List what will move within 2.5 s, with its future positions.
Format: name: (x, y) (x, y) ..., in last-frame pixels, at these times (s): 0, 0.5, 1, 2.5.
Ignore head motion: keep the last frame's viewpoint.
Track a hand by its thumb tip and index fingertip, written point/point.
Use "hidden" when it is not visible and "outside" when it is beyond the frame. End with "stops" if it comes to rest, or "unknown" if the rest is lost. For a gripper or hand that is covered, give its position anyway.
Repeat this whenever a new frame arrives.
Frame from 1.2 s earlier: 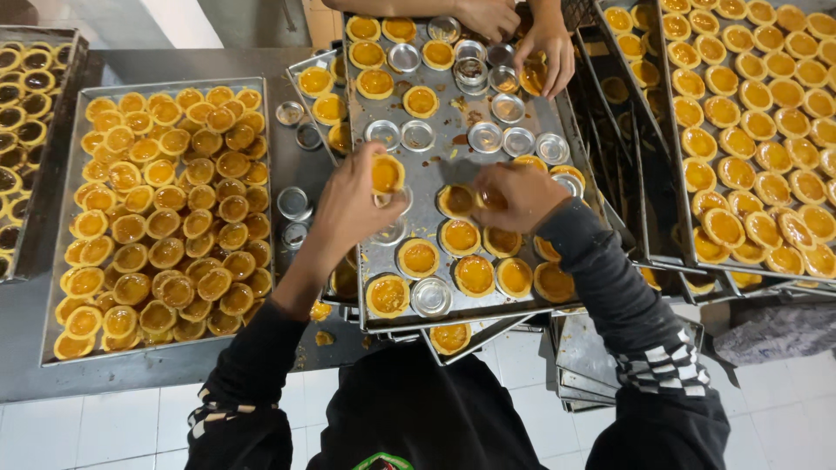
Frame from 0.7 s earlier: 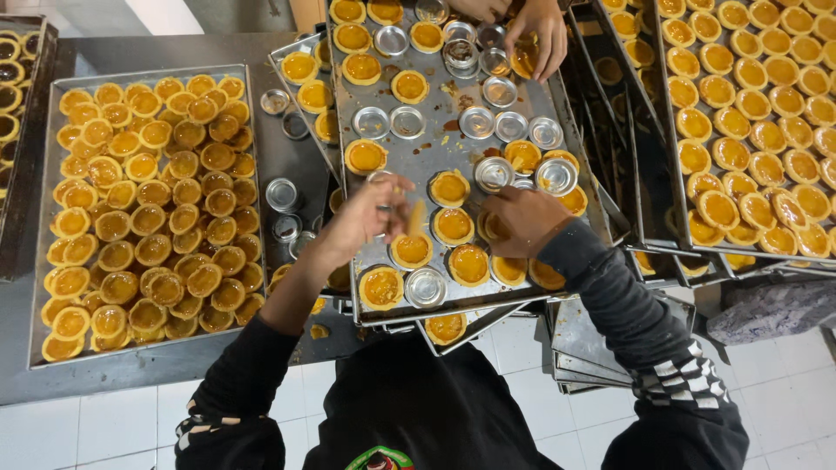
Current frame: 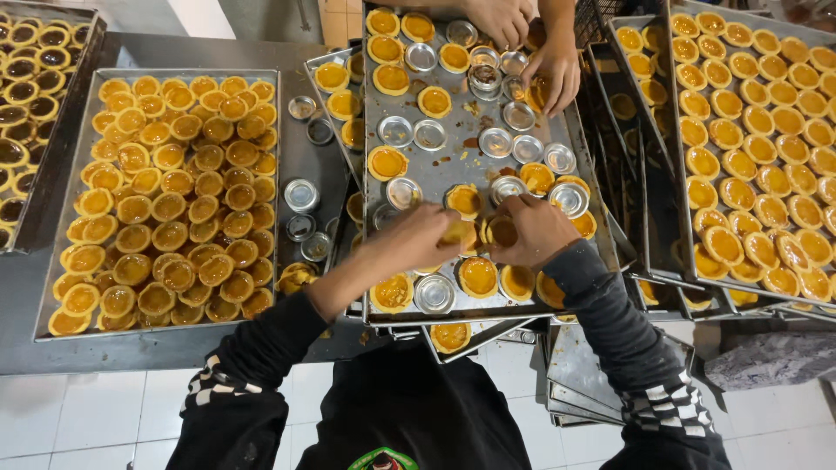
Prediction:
left hand: (460, 249)/(455, 237) (466, 217)/(462, 206) (496, 207)/(504, 219) (479, 205)/(492, 220)
right hand: (490, 254)/(503, 212) (476, 264)/(499, 214) (487, 263)/(506, 209) (488, 253)/(497, 205)

